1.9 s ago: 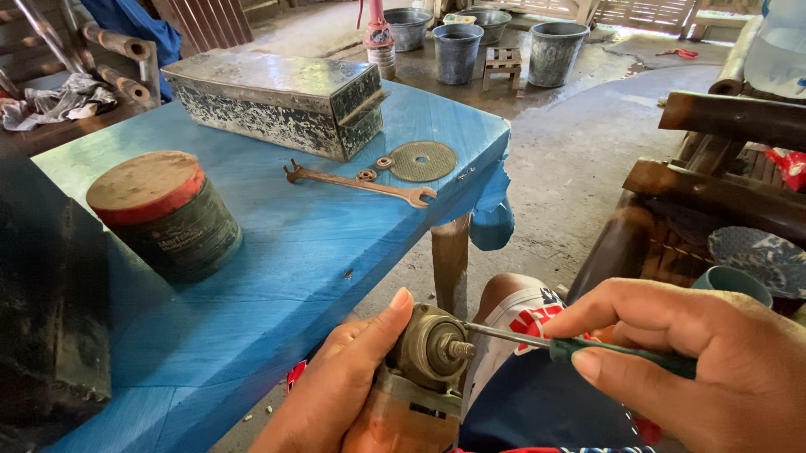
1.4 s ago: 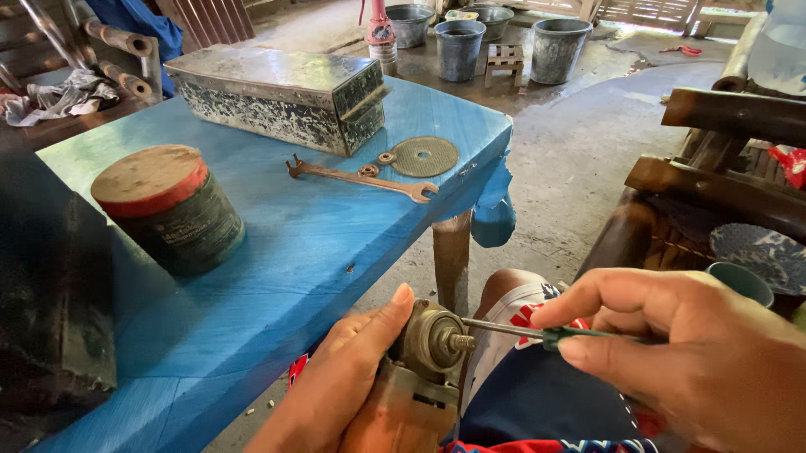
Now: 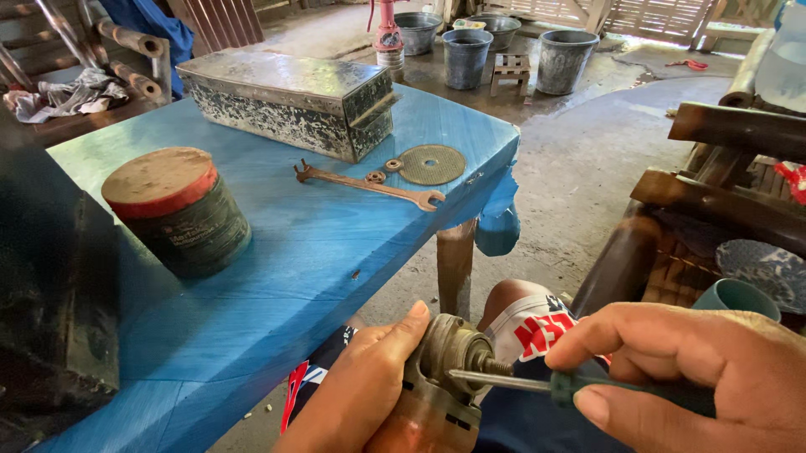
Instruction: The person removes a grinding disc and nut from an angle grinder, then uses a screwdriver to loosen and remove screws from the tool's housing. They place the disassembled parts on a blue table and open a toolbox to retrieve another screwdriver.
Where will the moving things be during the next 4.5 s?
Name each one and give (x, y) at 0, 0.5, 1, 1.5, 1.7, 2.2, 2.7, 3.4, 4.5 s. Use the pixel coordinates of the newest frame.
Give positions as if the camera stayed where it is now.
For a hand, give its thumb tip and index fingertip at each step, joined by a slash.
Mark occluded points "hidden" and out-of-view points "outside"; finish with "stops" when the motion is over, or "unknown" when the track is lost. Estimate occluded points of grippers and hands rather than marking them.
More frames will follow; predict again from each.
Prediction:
orange angle grinder: (431, 398) (437, 404) (443, 414) (470, 406) (466, 396) (403, 399) (390, 434) (380, 441) (391, 438)
green-handled screwdriver: (564, 386) (564, 391) (555, 291) (515, 323) (517, 307) (530, 321) (495, 388) (467, 391) (455, 390)
left hand: (423, 306)/(443, 356) (426, 308)/(448, 360) (430, 395)/(440, 324) outside/(438, 376) outside/(501, 404) outside/(406, 368) outside/(377, 379) outside/(377, 384) outside/(397, 392)
right hand: (588, 401)/(573, 356) (594, 406)/(585, 370) (553, 306)/(551, 345) (502, 340)/(480, 368) (496, 321)/(483, 327) (536, 326)/(554, 349) (490, 380)/(493, 380) (462, 399)/(455, 390) (464, 387)/(453, 403)

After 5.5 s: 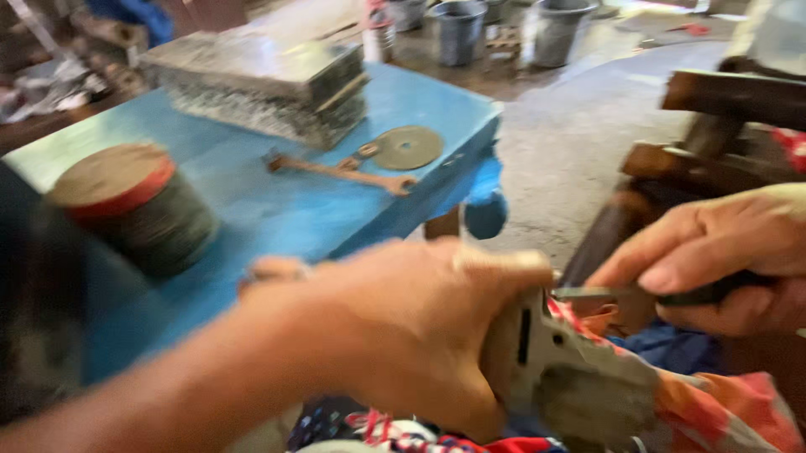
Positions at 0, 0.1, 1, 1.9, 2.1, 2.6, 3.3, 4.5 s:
orange angle grinder: (529, 352) (524, 288) (348, 200) (340, 208) (345, 206) stops
green-handled screwdriver: (661, 296) (670, 260) (478, 252) (421, 244) (441, 249) (438, 246) (441, 240) (453, 235)
left hand: (482, 420)/(512, 331) (463, 346)/(494, 281) (348, 240)/(385, 167) (351, 164)/(275, 137) (353, 168)/(276, 136) (347, 165)/(288, 130) (343, 165)/(320, 141) (343, 164)/(341, 156)
right hand: (647, 286)/(593, 304) (669, 253)/(604, 271) (450, 227)/(421, 215) (430, 253)/(410, 237) (441, 256)/(418, 232) (442, 242)/(432, 241) (436, 215)/(401, 213) (449, 242)/(441, 225)

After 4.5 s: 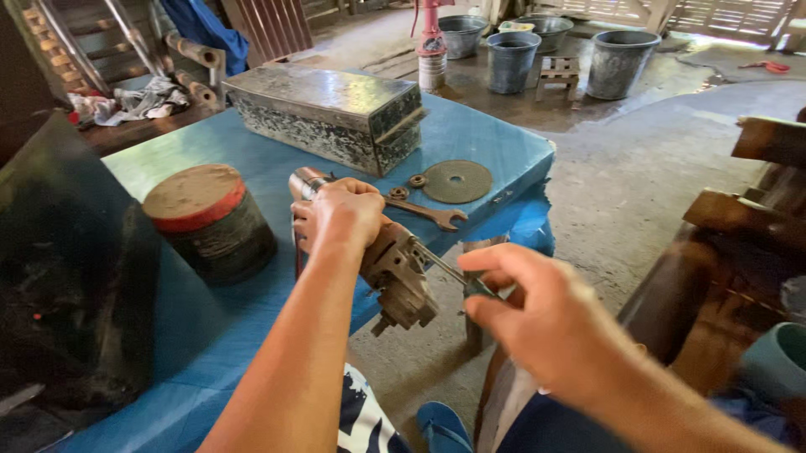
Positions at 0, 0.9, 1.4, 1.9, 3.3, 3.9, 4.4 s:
orange angle grinder: (374, 245) (371, 240) (370, 237) (358, 242) stops
green-handled screwdriver: (476, 287) (472, 261) (481, 278) (488, 258) (459, 229) (450, 226) (440, 233)
left hand: (374, 203)/(373, 195) (371, 203)/(304, 183) (363, 206)/(304, 186) (350, 251)/(335, 249) (353, 244)/(404, 254) stops
right hand: (471, 294)/(464, 274) (473, 270)/(478, 276) (476, 294)/(486, 303) (486, 277)/(495, 275) (421, 234)/(428, 254) (418, 232)/(427, 244) (420, 233)/(427, 258)

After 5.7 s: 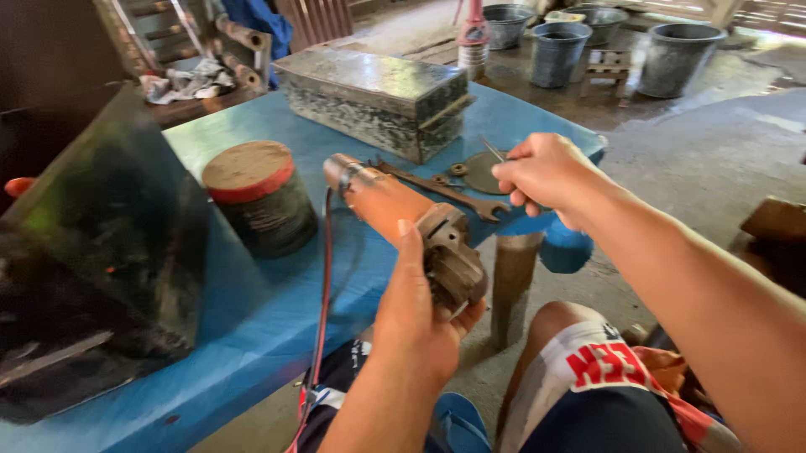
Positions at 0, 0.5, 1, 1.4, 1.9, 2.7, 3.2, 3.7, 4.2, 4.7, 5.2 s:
orange angle grinder: (403, 221) (413, 217) (424, 209) (422, 215) (421, 216) (422, 215) (423, 213) (425, 213) (418, 214) stops
green-handled screwdriver: (504, 160) (533, 244) (527, 277) (532, 270) (531, 272) (550, 276) (522, 253) (567, 269) (535, 256) (554, 267) (545, 255)
left hand: (403, 225)/(446, 234) (407, 243)/(446, 238) (419, 220)/(451, 220) (435, 209)/(451, 214) (435, 208)/(447, 216) (440, 205)/(442, 212) (446, 207)/(444, 211) (446, 203)/(450, 212) (440, 204)/(441, 213) stops
right hand: (491, 167)/(500, 168) (539, 252)/(529, 251) (531, 287)/(524, 274) (536, 275)/(526, 267) (537, 278)/(528, 267) (561, 252)/(523, 250) (529, 252)/(508, 241) (589, 241)/(550, 260) (544, 248)/(554, 290) (569, 249)/(560, 268) (561, 248)/(552, 240)

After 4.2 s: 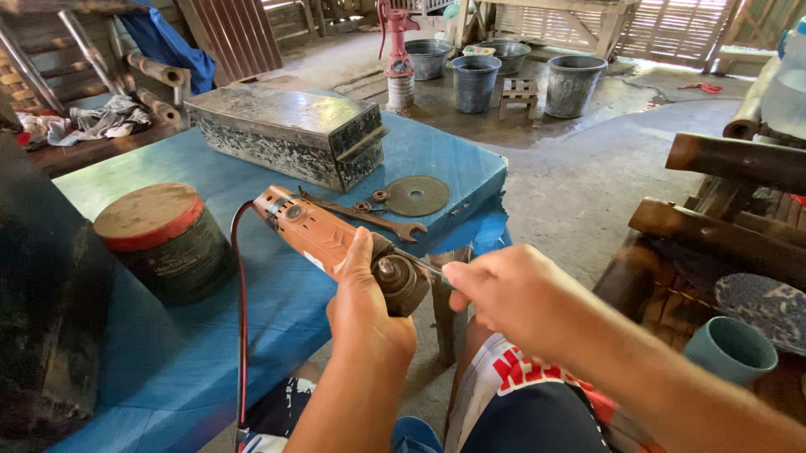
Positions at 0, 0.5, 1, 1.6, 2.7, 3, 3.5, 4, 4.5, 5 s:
green-handled screwdriver: (446, 276) (459, 285) (451, 275) (450, 272) (459, 280) (450, 275) (456, 280) (446, 275) (456, 284) (443, 272)
right hand: (452, 267)/(468, 306) (470, 268)/(464, 286) (461, 267)/(457, 260) (454, 259)/(473, 279) (440, 289)/(470, 285) (453, 283)/(468, 278) (452, 267)/(448, 263) (450, 271)/(461, 281) (449, 268)/(469, 295) (449, 288)/(463, 288)

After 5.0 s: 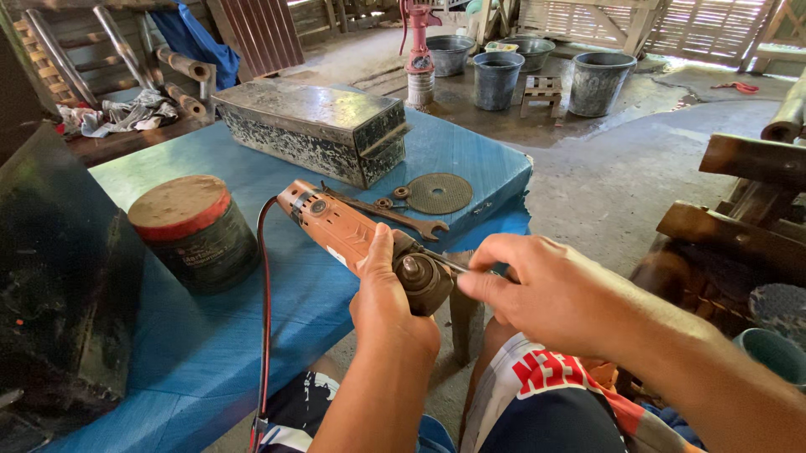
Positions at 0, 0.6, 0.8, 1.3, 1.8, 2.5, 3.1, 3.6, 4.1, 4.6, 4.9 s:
green-handled screwdriver: (466, 271) (464, 230) (453, 233) (445, 223) (465, 249) (420, 173) (516, 255) (500, 302) (471, 290) (486, 298) (483, 294)
left hand: (378, 228)/(386, 236) (377, 230)/(385, 236) (377, 229)/(384, 235) (378, 226)/(386, 233) (375, 228)/(386, 236) (331, 256)/(396, 237) (348, 236)/(381, 237) (343, 232)/(371, 243) (353, 230)/(378, 243) (359, 230)/(382, 243) (366, 228)/(384, 241)
right hand: (472, 287)/(486, 287) (437, 242)/(450, 260) (429, 248)/(437, 260) (423, 242)/(435, 257) (434, 243)/(456, 263) (409, 185)/(427, 196) (525, 274)/(517, 262) (502, 308)/(507, 299) (478, 288)/(478, 286) (483, 276)/(468, 276) (469, 269)/(452, 272)

